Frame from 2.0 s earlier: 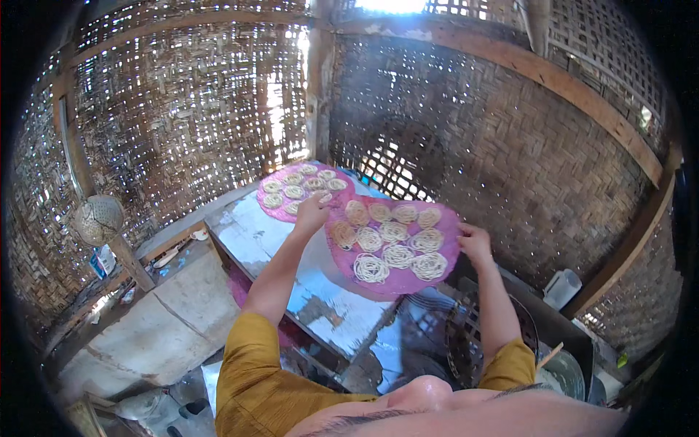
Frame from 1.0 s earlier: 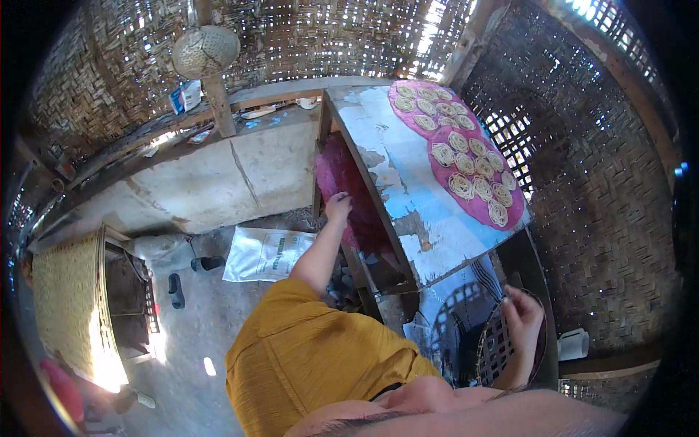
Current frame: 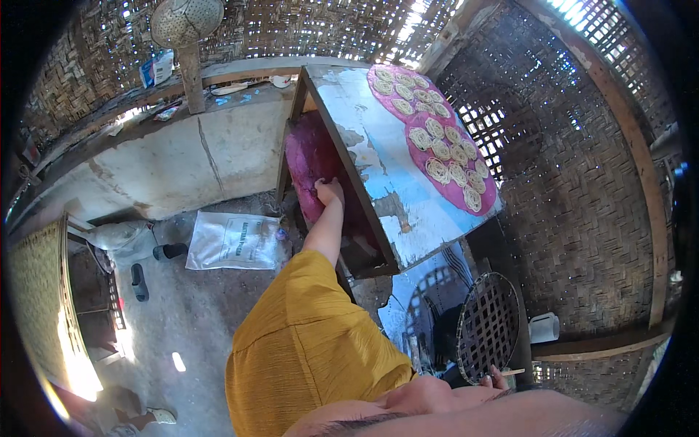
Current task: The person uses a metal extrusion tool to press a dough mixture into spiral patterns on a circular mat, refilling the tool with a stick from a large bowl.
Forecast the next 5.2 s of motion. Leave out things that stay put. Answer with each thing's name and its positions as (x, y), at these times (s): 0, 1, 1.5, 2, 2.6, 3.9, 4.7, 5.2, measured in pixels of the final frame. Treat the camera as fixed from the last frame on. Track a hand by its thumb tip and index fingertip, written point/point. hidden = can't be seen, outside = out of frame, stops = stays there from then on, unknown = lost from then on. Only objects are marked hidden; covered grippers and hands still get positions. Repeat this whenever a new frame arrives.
red round mesh mat: (315, 169) (326, 163) (516, 264) (530, 344) (495, 337) (496, 331) stops
metal press barrel with handles: hidden hidden (441, 378) (441, 378) (441, 378) (471, 407) (516, 347) (534, 345)
press plunger with handles: hidden hidden (418, 376) (418, 376) (418, 376) (470, 428) (515, 352) (527, 352)
left hand: (336, 178)/(326, 180) (315, 143)/(317, 129) (568, 221)/(568, 213) (526, 286)/(528, 286) (466, 288)/(474, 275) (552, 322)/(544, 363) (539, 267)/(551, 286) (551, 256)/(564, 276)
right hand: (487, 380)/(493, 369) (426, 338)/(456, 296) (494, 313)/(497, 303) (524, 386)/(538, 375) (470, 377)/(478, 367) outside/(429, 431) (499, 380)/(474, 382) (507, 386)/(485, 387)

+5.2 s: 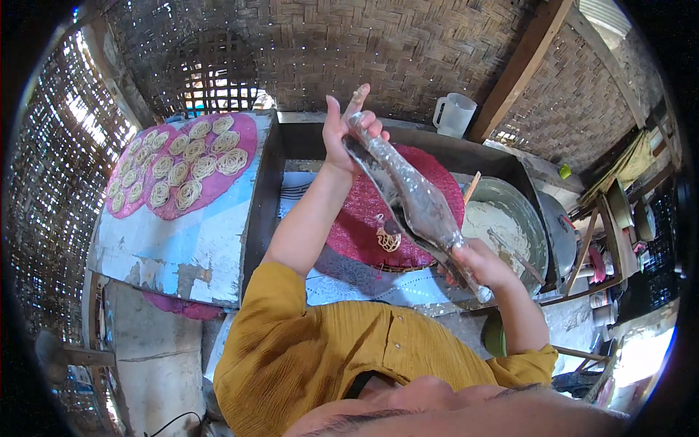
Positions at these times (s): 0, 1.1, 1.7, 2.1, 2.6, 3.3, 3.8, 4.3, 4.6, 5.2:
metal press barrel with handles: (400, 215) (421, 216) (439, 204) (434, 203) (370, 207) (368, 202) (370, 207) (382, 201) (387, 195) (423, 177)
press plunger with handles: (423, 204) (444, 224) (453, 203) (452, 197) (388, 188) (390, 187) (388, 196) (397, 189) (400, 184) (434, 170)
left hand: (323, 100)/(366, 87) (422, 199)/(420, 206) (396, 206)/(389, 211) (384, 170)/(375, 152) (285, 112)/(322, 97) (293, 114)/(303, 96) (292, 122)/(304, 98) (365, 154)/(383, 166) (367, 171)/(380, 182) (345, 179)/(336, 155)
right hand: (455, 248)/(443, 261) (472, 268)/(457, 260) (469, 246)/(455, 243) (473, 241)/(452, 239) (420, 204)/(411, 229) (427, 212)/(424, 221) (425, 221)/(413, 216) (427, 219)/(420, 220) (428, 215)/(420, 213) (453, 201)/(440, 207)

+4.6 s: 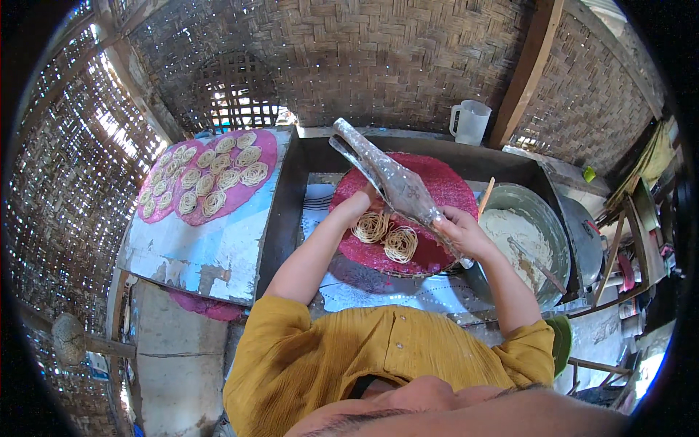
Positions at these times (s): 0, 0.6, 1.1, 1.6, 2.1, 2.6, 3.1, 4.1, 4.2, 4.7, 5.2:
metal press barrel with handles: (389, 201) (420, 181) (424, 190) (476, 245) (426, 204) (478, 231) (488, 237) (437, 246) (434, 249) (423, 263) (492, 219)
press plunger with handles: (406, 191) (438, 176) (442, 188) (513, 249) (557, 309) (580, 281) (599, 245) (493, 255) (492, 255) (472, 274) (496, 256)
flat dough-covered scooping stick: (537, 264) (537, 264) (537, 264) (537, 264) (537, 264) (537, 264) (537, 264) (525, 247) (524, 245) (504, 252) (532, 228)
left hand: (380, 180)/(395, 191) (357, 189)/(349, 166) (409, 191)/(403, 184) (443, 246)/(449, 238) (450, 238)/(469, 217) (483, 278)/(507, 249) (497, 269)/(514, 250) (463, 267)/(445, 227) (461, 269)/(444, 230) (450, 276)/(447, 244) (499, 236)/(490, 213)
right hand: (435, 221)/(429, 220) (460, 206)/(450, 213) (458, 203)/(450, 219) (497, 248)/(525, 200) (569, 285)/(597, 253) (590, 255)/(607, 225) (628, 244)/(637, 240) (536, 260)/(536, 256) (533, 259)/(533, 255) (514, 263)/(514, 262) (553, 260)/(544, 260)

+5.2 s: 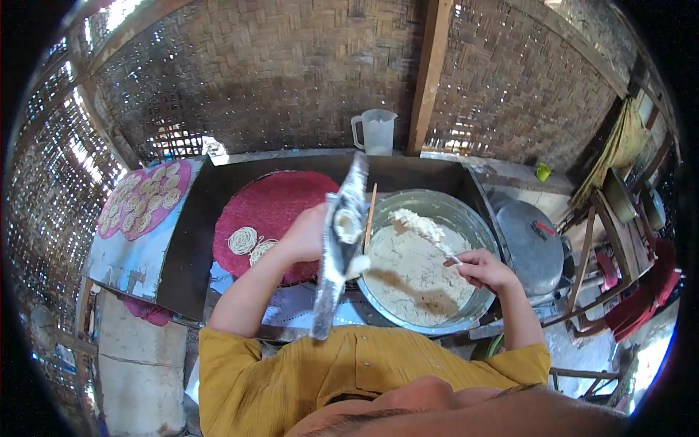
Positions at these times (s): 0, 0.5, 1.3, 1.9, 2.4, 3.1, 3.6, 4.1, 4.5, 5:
metal press barrel with handles: (346, 225) (378, 226) (374, 217) (357, 210) (367, 218) (367, 188) (374, 191) (369, 184) (287, 163) (294, 228)
press plunger with handles: (356, 267) (344, 283) (342, 269) (348, 269) (338, 270) (354, 262) (370, 256) (368, 253) (355, 232) (395, 227)
flat dough-covered scooping stick: (429, 234) (428, 215) (428, 206) (427, 197) (423, 213) (447, 162) (413, 190) (414, 196) hidden hidden
left hand: (354, 244)/(349, 220) (382, 237)/(378, 219) (375, 223)/(369, 215) (366, 218)/(365, 207) (366, 224)/(360, 214) (370, 208)/(366, 199) (376, 199)/(377, 191) (370, 186)/(379, 171) (321, 191)/(325, 164) (324, 246)/(323, 189)
right hand: (457, 270)/(449, 271) (457, 226)/(455, 212) (451, 213)/(451, 206) (459, 209)/(466, 201) (454, 216)/(464, 214) (455, 205)/(460, 199) (435, 224)/(441, 219) (431, 224)/(434, 220) (450, 251)/(448, 237) (426, 239)/(376, 232)

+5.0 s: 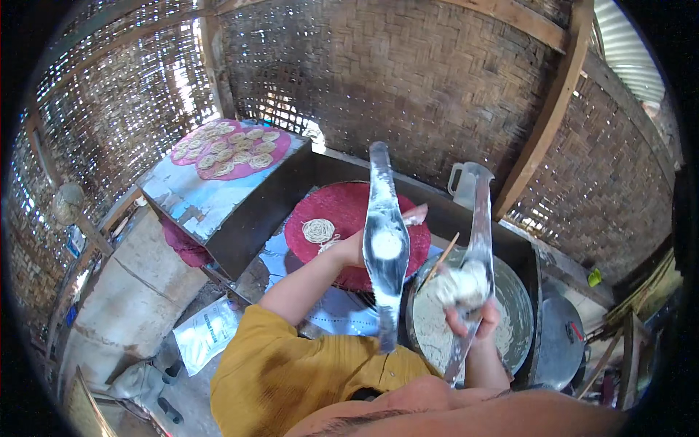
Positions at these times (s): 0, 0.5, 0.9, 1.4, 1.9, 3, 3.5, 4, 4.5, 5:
metal press barrel with handles: (386, 243) (399, 253) (399, 264) (383, 237) (392, 254) (376, 239) (365, 230) (399, 256) (416, 248) (410, 236)
press plunger with handles: (473, 279) (472, 259) (438, 256) (435, 235) (454, 217) (403, 236) (392, 233) (430, 261) (444, 249) (441, 234)
left hand: (405, 269)/(425, 220) (404, 273)/(407, 253) (404, 285)/(410, 267) (362, 236)/(402, 199) (371, 159)/(405, 97) (344, 149)/(371, 130) (317, 135)/(355, 120) (406, 217)/(418, 237) (402, 242)/(401, 261) (384, 247)/(392, 213)
right hand: (495, 298)/(454, 276) (434, 304)/(487, 264) (416, 311)/(449, 262) (444, 323)/(404, 287) (468, 311)/(426, 302) (442, 307)/(428, 299) (430, 312)/(424, 289) (446, 322)/(437, 302) (450, 301)/(442, 290) (438, 284)/(425, 277)

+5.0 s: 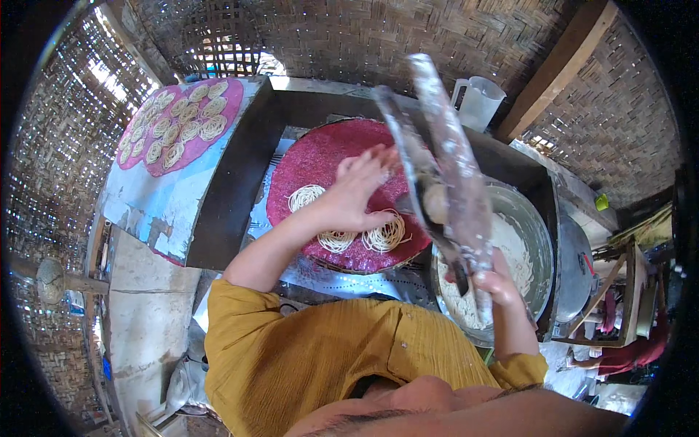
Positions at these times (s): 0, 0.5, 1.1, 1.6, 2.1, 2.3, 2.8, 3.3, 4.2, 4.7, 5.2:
metal press barrel with handles: (426, 202) (268, 230) (239, 249) (274, 246) (378, 187) (378, 203) (369, 179) (359, 182) (385, 184) (392, 162) (419, 178)
press plunger with handles: (465, 197) (231, 235) (200, 257) (230, 243) (444, 164) (432, 165) (395, 157) (389, 165) (415, 173) (422, 160) (453, 167)
left hand: (391, 213)/(393, 166) (266, 210)/(276, 195) (251, 227)/(238, 201) (262, 217)/(263, 196) (327, 139)/(365, 96) (288, 88)/(352, 22) (287, 80)/(315, 86) (257, 74)/(288, 85) (298, 78)/(338, 84) (390, 156)/(395, 163) (329, 92)/(361, 90)
right hand: (472, 274)/(449, 247) (420, 233)/(422, 234) (414, 231)/(411, 228) (426, 234)/(416, 227) (460, 269)/(417, 236) (489, 243)/(424, 238) (444, 203)/(423, 208) (446, 229)/(436, 227) (459, 242)/(451, 226) (449, 225)/(442, 201) (480, 239)/(460, 234)

